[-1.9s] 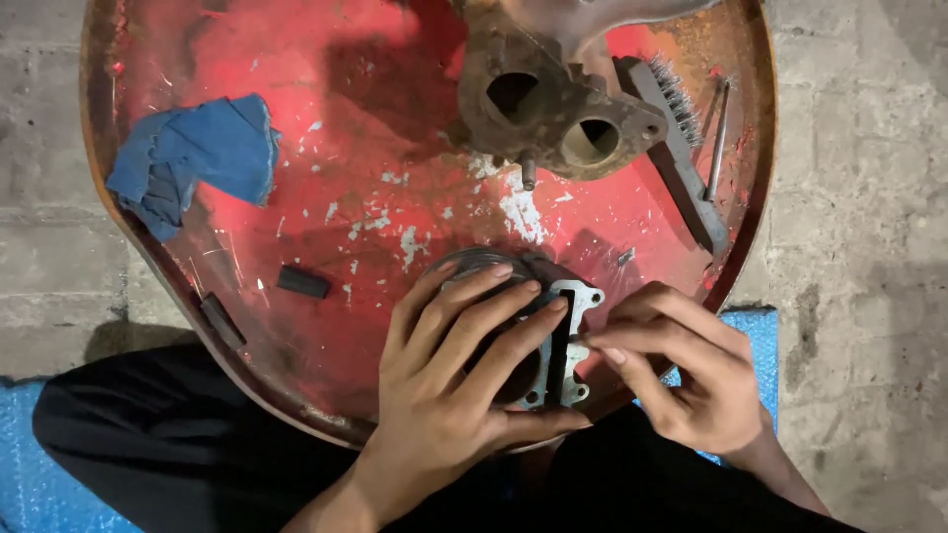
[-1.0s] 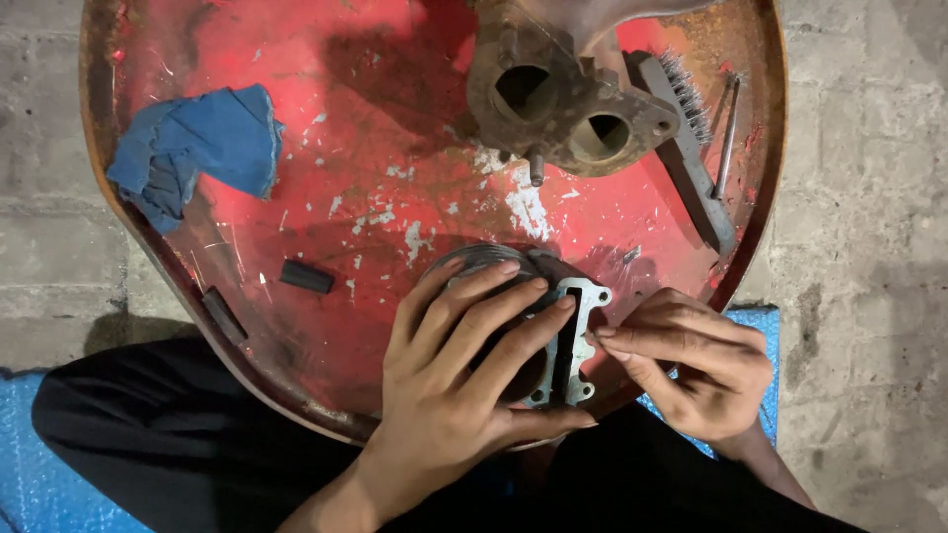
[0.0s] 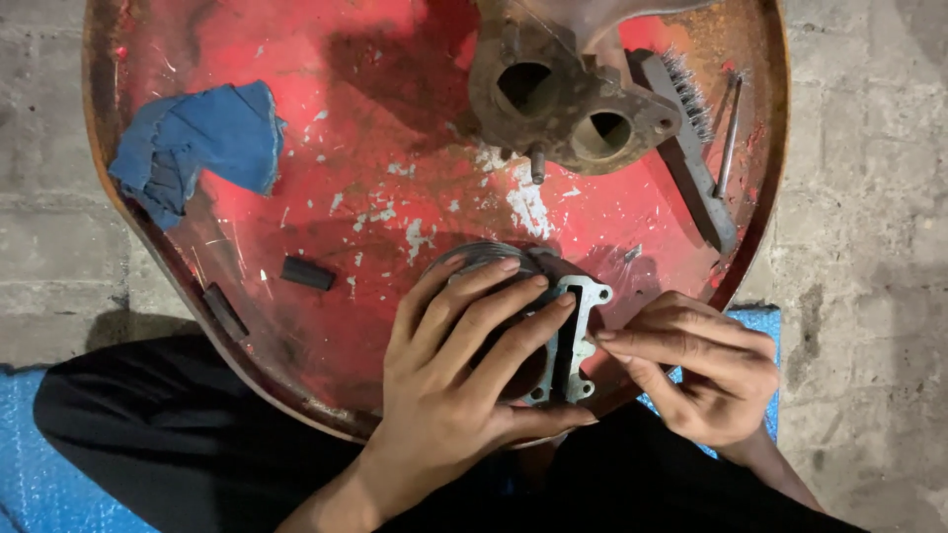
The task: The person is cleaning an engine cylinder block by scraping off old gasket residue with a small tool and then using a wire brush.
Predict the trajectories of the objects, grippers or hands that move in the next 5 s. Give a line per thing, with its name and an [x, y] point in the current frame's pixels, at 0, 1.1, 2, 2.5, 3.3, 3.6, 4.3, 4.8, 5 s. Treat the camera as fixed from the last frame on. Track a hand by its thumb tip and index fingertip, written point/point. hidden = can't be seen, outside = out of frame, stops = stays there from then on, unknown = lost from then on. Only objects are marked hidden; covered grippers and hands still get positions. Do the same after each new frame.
small metal scraper blade: [597, 339] [588, 355] [593, 307] [602, 296] [597, 307] [597, 330] [600, 339] stops
right hand: [614, 355]/[611, 338] [611, 364]/[603, 350] [614, 326]/[611, 309] [622, 315]/[620, 300] [618, 325]/[613, 309] [618, 337]/[612, 326] [622, 343]/[613, 330] stops

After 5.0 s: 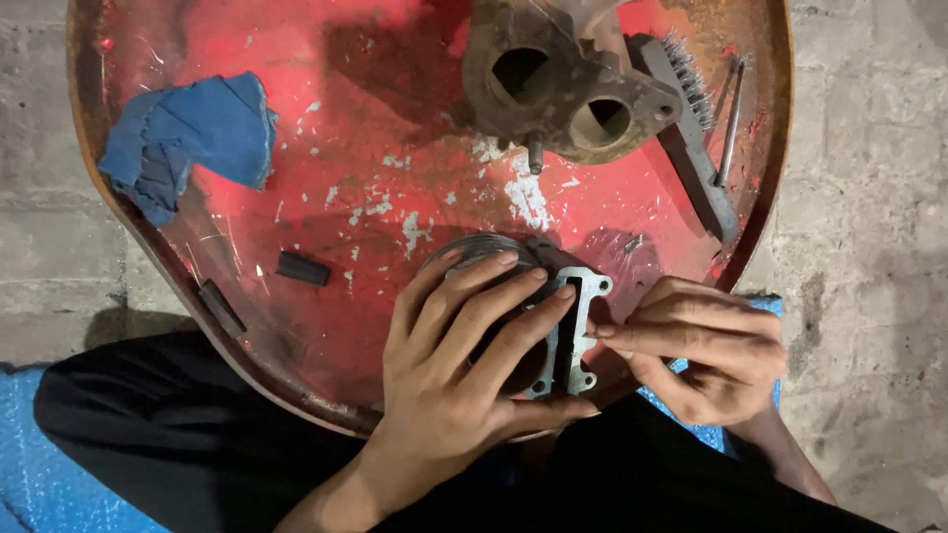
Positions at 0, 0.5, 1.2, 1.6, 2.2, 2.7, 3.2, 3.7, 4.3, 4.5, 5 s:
small metal scraper blade: [594, 335] [598, 327] [597, 330] [599, 331] [593, 343] [595, 335] [594, 343] [593, 345] [618, 324] [625, 271] [629, 267]
left hand: [605, 395]/[569, 288] [604, 397]/[569, 289] [603, 397]/[569, 288] [605, 396]/[567, 288] [603, 396]/[567, 291] [603, 398]/[566, 291] [603, 398]/[567, 290] [604, 399]/[566, 289] [599, 402]/[568, 291] [579, 405]/[560, 290] [573, 390]/[558, 298]
right hand: [620, 339]/[611, 326] [623, 338]/[611, 326] [618, 341]/[612, 329] [621, 345]/[613, 332] [618, 352]/[612, 339] [618, 350]/[613, 338] [614, 351]/[612, 338] [614, 353]/[610, 341] [630, 326]/[632, 315] [630, 279]/[637, 267] [631, 283]/[641, 273]

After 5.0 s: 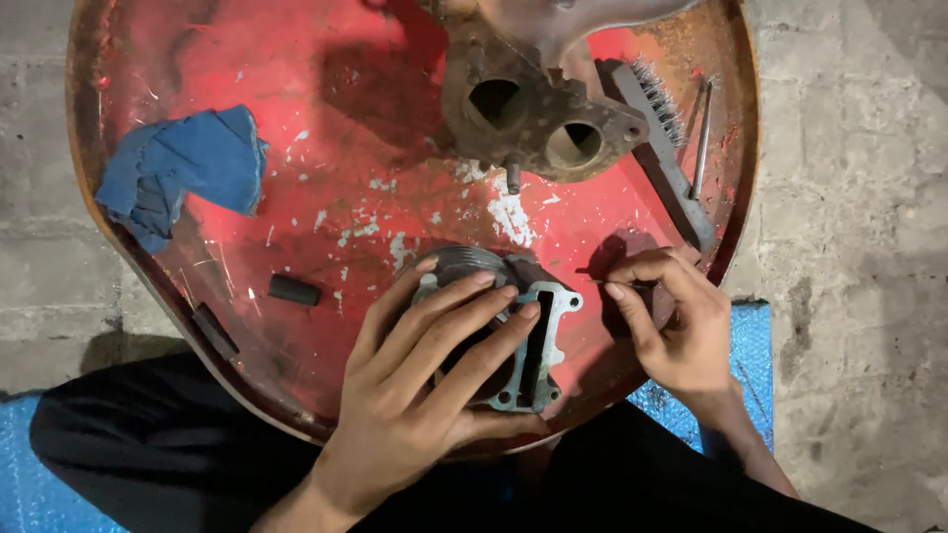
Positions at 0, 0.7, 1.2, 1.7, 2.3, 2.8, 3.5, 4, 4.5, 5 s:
engine cylinder block: [478, 330] [480, 324] [482, 321] [481, 320] [474, 331] [474, 331] [477, 341] [479, 340] [465, 325] [449, 329]
small metal scraper blade: [597, 280] [572, 284] [576, 284] [575, 285] [597, 280] [606, 291] [606, 291] [607, 299] stops
wire brush: [662, 152] [662, 152] [662, 152] [662, 152] [662, 152] [665, 155] [668, 206] stops
left hand: [550, 399]/[530, 312] [556, 403]/[534, 309] [555, 406]/[532, 308] [554, 403]/[533, 307] [638, 497]/[671, 458] [495, 492]/[456, 343] [535, 431]/[499, 312] [519, 412]/[501, 314] [421, 396]/[491, 323] [521, 393]/[485, 290]
right hand: [609, 293]/[618, 283] [592, 295]/[595, 287] [599, 294]/[600, 287] [597, 297]/[602, 289] [611, 283]/[609, 268] [657, 197]/[701, 161] [636, 255]/[654, 244] [560, 292]/[545, 273] [626, 308]/[621, 290] [639, 310]/[631, 291]

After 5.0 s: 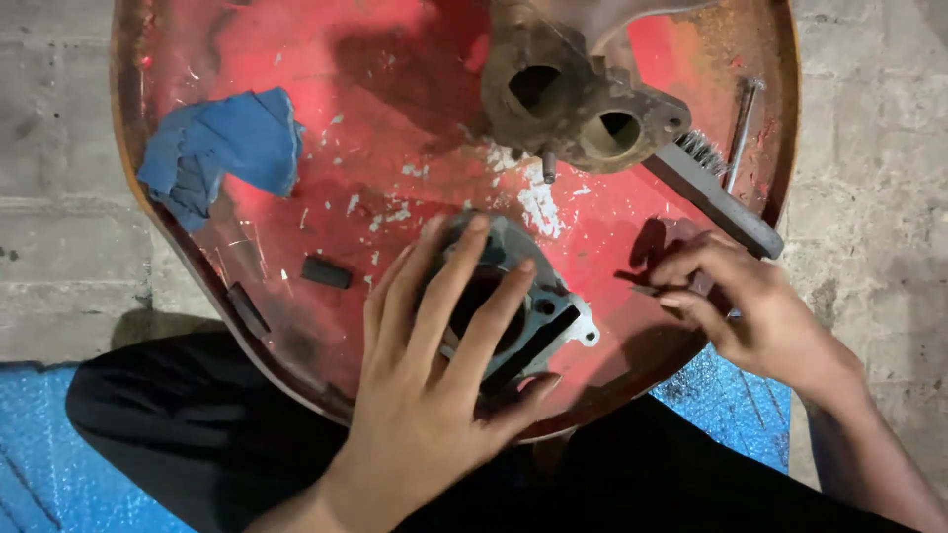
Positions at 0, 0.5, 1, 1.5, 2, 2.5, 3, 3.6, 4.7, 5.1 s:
engine cylinder block: [493, 303] [491, 300] [488, 302] [491, 301] [490, 300] [490, 302] [493, 301] [503, 288] stops
small metal scraper blade: [646, 289] [610, 341] [576, 363] [578, 366] [579, 359] [582, 357] [589, 354] [567, 368] [568, 355] [573, 349]
left hand: [560, 373]/[534, 264] [577, 402]/[524, 275] [592, 372]/[511, 290] [587, 375]/[512, 285] [583, 374]/[512, 284] [581, 371]/[512, 285] [576, 371]/[516, 285] [549, 383]/[552, 263] [535, 379]/[556, 267] [535, 370]/[557, 267]
right hand: [672, 299]/[665, 279] [620, 355]/[630, 347] [609, 372]/[598, 366] [615, 356]/[603, 367] [611, 359]/[602, 365] [610, 358]/[605, 367] [615, 354]/[611, 368] [598, 360]/[594, 370] [595, 351]/[594, 365] [597, 356]/[598, 373]

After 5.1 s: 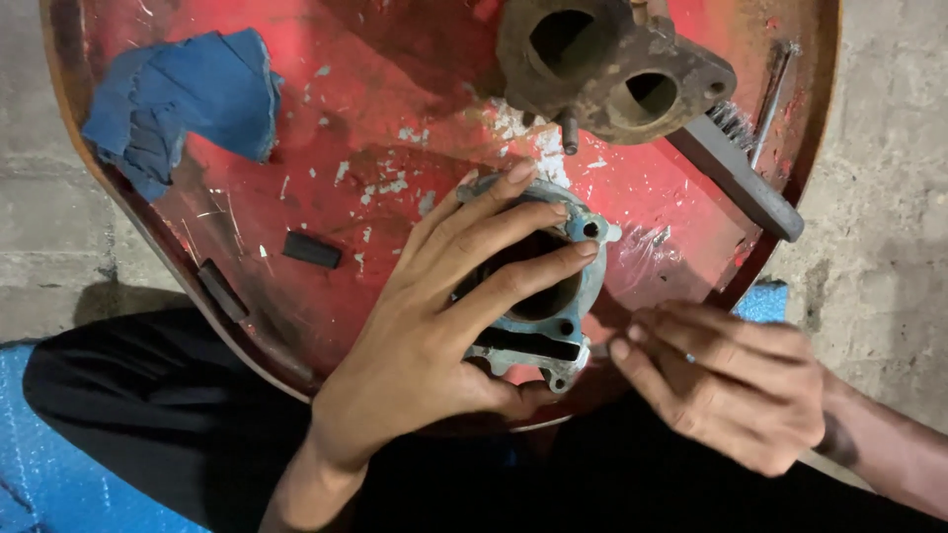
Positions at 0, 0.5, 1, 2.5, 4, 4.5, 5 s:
small metal scraper blade: [600, 349] [599, 345] [595, 363] [602, 333] [602, 335] [666, 267] [674, 276]
left hand: [550, 368]/[586, 256] [556, 370]/[585, 254] [552, 377]/[585, 256] [536, 372]/[590, 260] [537, 382]/[596, 266] [576, 384]/[589, 377] [525, 408]/[579, 214]
right hand: [619, 353]/[620, 371] [619, 345]/[620, 361] [612, 351]/[618, 371] [616, 337]/[617, 351] [618, 329]/[624, 338] [677, 277]/[681, 263] [676, 285]/[688, 262]

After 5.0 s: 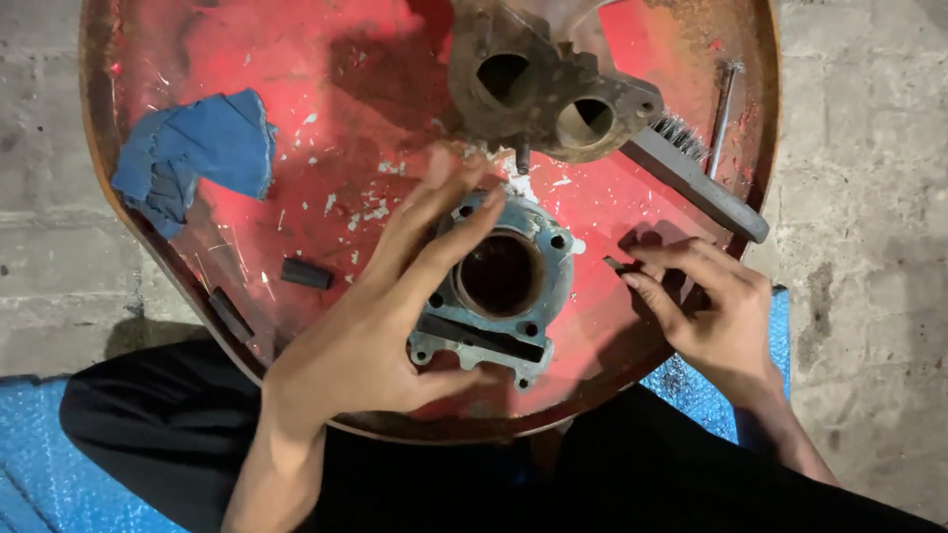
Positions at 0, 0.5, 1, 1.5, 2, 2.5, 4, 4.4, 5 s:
engine cylinder block: [493, 284] [509, 307] [510, 300] [509, 295] [506, 297] [507, 300] [513, 301] [516, 294] [526, 295]
wire brush: [696, 179] [699, 152] [728, 236] [640, 315] [636, 310] [686, 267] [765, 163] [701, 163] [677, 178]
left hand: [485, 386]/[498, 209] [559, 385]/[447, 264] [565, 363]/[417, 292] [550, 348]/[437, 277] [551, 347]/[437, 281] [546, 352]/[439, 283] [568, 345]/[441, 288] [588, 351]/[450, 290] [579, 385]/[484, 293]
right hand: [633, 278]/[640, 256] [720, 186]/[751, 155] [705, 272]/[728, 202] [613, 295]/[637, 298] [598, 302]/[627, 306] [613, 288]/[649, 296] [870, 109]/[776, 161] [698, 164]/[713, 149] [737, 151]/[751, 161]

